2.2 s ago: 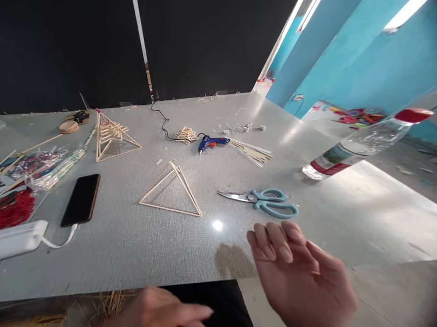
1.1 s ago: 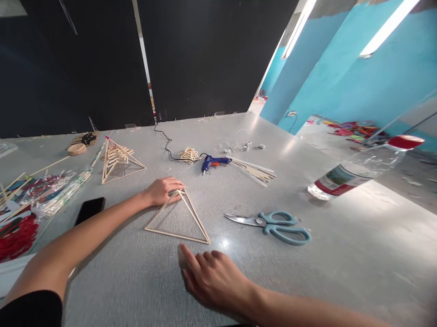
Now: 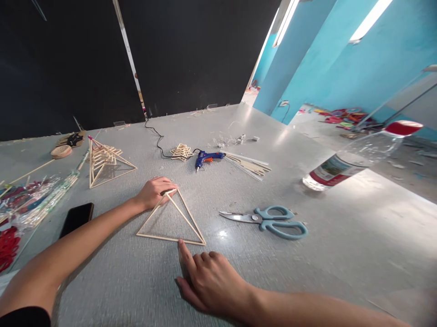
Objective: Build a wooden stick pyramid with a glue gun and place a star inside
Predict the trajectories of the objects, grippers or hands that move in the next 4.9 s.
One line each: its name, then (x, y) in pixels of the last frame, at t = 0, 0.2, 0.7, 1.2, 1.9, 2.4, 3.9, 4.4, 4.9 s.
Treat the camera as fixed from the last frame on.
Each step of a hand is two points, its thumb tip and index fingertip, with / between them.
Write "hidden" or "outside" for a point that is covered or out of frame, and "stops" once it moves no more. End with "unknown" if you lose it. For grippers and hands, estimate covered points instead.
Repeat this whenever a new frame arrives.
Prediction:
plain wooden stick pyramid frame: (171, 220) (171, 220) (171, 220) (171, 220) (173, 221) (186, 223) (179, 227) stops
left hand: (174, 192)/(179, 190) (173, 191)/(178, 189) (173, 190)/(178, 189) (167, 191)/(174, 182) (131, 240)/(139, 236) (149, 276)/(165, 275) (131, 257)/(134, 249) (137, 233)/(141, 222) (140, 231)/(146, 224)
right hand: (180, 280)/(180, 242) (179, 282)/(180, 244) (179, 281)/(180, 242) (179, 282)/(179, 244) (207, 278)/(198, 256) (206, 263)/(203, 246) (252, 306)/(240, 275) (235, 253)/(227, 240) (208, 278)/(201, 264)

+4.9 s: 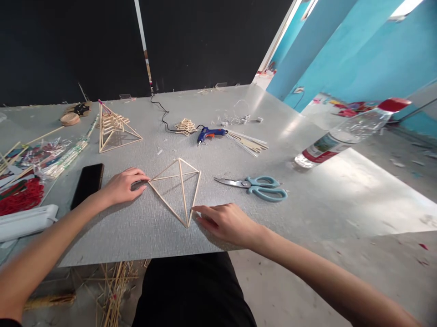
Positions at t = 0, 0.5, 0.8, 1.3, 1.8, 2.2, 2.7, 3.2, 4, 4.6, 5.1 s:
plain wooden stick pyramid frame: (179, 186) (179, 185) (175, 185) (175, 187) (176, 189) (180, 190) (187, 190) (197, 189) (198, 190) (198, 190) (189, 188)
left hand: (145, 185)/(150, 181) (144, 185)/(150, 182) (140, 189)/(145, 186) (140, 198)/(145, 195) (141, 192)/(147, 190) (143, 195)/(150, 190) (147, 193)/(149, 191) (147, 192)/(148, 193) (145, 193)/(147, 194) (146, 194)/(147, 192) (146, 197)/(150, 191)
right hand: (199, 217)/(194, 211) (194, 222)/(189, 217) (196, 217)/(191, 215) (208, 183)/(200, 177) (191, 165)/(185, 158) (189, 176)/(188, 177) (186, 183)/(180, 182) (187, 185)/(182, 183) (191, 189)/(183, 183) (192, 188)/(184, 182) (196, 173)/(192, 165)

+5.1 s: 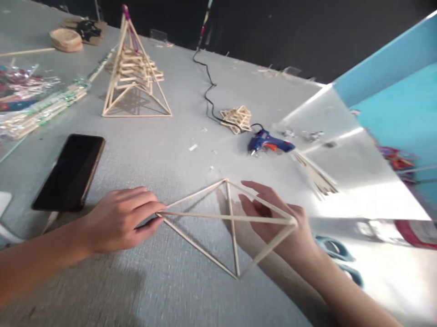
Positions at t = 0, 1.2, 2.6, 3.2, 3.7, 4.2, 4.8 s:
right hand: (249, 205)/(244, 188) (240, 193)/(234, 187) (242, 193)/(240, 182) (240, 192)/(235, 184) (242, 192)/(237, 182) (232, 218)/(228, 215) (231, 224)/(226, 219)

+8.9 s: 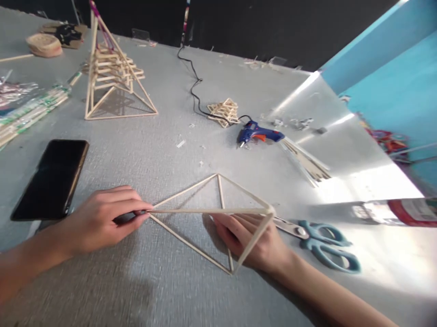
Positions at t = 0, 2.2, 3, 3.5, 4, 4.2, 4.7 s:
plain wooden stick pyramid frame: (217, 218) (203, 224) stops
blue hot glue gun: (256, 133) (256, 133) (260, 116) outside outside outside outside
right hand: (221, 224)/(215, 221) (305, 165)/(306, 142) (259, 125)/(261, 121) outside/(334, 34) outside/(203, 52) outside/(214, 66) unknown

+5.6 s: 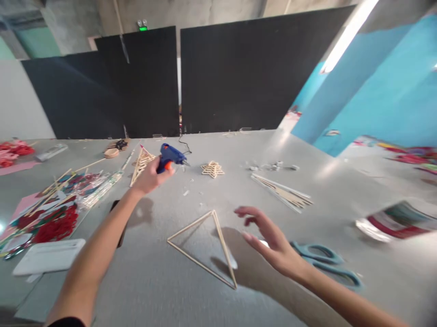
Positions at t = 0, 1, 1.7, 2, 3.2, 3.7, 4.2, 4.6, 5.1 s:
blue hot glue gun: (170, 156) (188, 176) (185, 180) (190, 183) (190, 182) (182, 152) (230, 140) (241, 136) (237, 139)
left hand: (176, 171)/(171, 170) (179, 185)/(180, 176) (182, 184)/(180, 177) (186, 185)/(184, 179) (186, 184)/(185, 178) (179, 165)/(170, 160) (213, 163)/(221, 135) (194, 203)/(203, 195) (212, 221)/(210, 195)
right hand: (249, 237)/(242, 219) (220, 226)/(215, 201) (223, 224)/(219, 200) stops

